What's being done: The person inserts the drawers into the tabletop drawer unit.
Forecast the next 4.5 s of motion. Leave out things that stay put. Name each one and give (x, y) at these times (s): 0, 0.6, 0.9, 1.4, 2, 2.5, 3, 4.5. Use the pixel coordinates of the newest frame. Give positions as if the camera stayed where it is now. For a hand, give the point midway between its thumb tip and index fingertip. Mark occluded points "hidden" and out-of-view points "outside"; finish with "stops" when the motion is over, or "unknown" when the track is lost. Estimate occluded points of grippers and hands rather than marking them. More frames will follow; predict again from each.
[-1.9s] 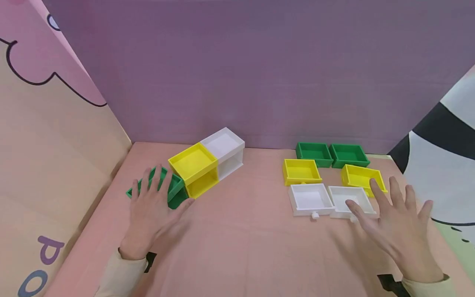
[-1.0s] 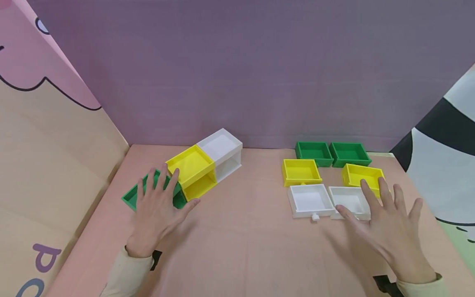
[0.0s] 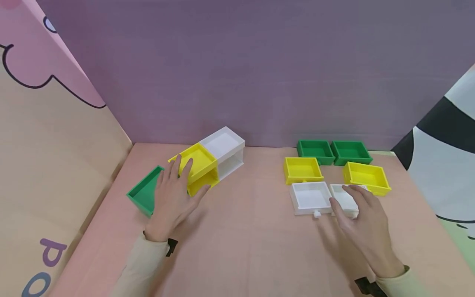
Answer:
white plastic drawer: (312, 198) (312, 198) (312, 198) (312, 198) (312, 197) (309, 199) (295, 193) (244, 175)
left hand: (211, 172) (221, 155) (226, 153) (231, 148) (231, 144) (231, 144) (232, 143) (236, 142)
right hand: (342, 194) (324, 205) (321, 208) (321, 214) (320, 212) (319, 211) (306, 206) (257, 185)

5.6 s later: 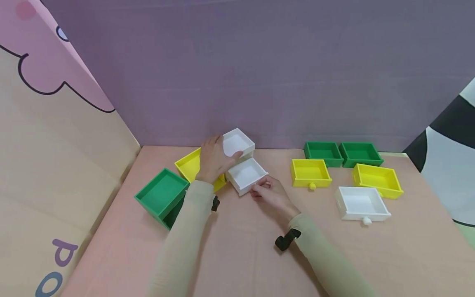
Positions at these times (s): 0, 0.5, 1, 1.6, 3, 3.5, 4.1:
right hand: (262, 185) (260, 187) (261, 183) (262, 186) (255, 177) (254, 174) (251, 171)

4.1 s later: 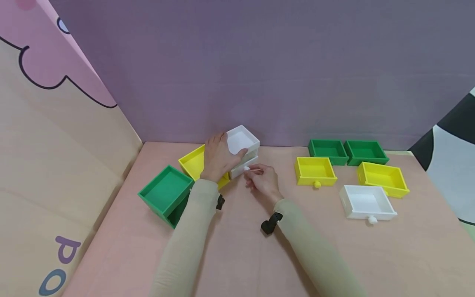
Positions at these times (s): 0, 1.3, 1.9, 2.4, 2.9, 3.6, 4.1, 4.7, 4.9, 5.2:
right hand: (254, 169) (287, 175) (326, 190) (363, 202) (380, 209) (378, 213) (375, 212) (375, 207) (374, 206) (372, 204)

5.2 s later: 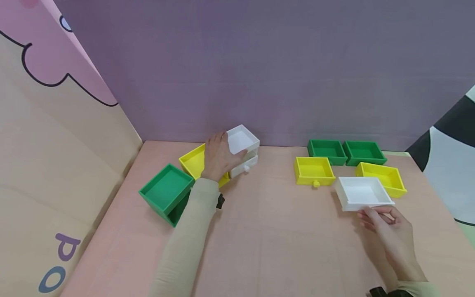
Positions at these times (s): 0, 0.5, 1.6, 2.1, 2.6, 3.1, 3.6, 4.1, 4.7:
white plastic drawer: (364, 194) (356, 188) (317, 179) (299, 178) (281, 174) (268, 171) (260, 168) (257, 167) (256, 166)
right hand: (370, 204) (362, 199) (329, 190) (313, 189) (295, 184) (283, 180) (275, 177) (271, 175) (271, 175)

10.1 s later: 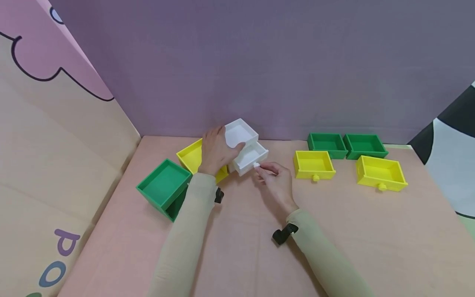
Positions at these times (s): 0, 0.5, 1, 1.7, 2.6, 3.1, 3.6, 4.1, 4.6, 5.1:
right hand: (265, 165) (265, 165) (264, 165) (261, 164) (259, 162) (258, 160) (257, 159) (255, 156) (254, 155) (261, 162)

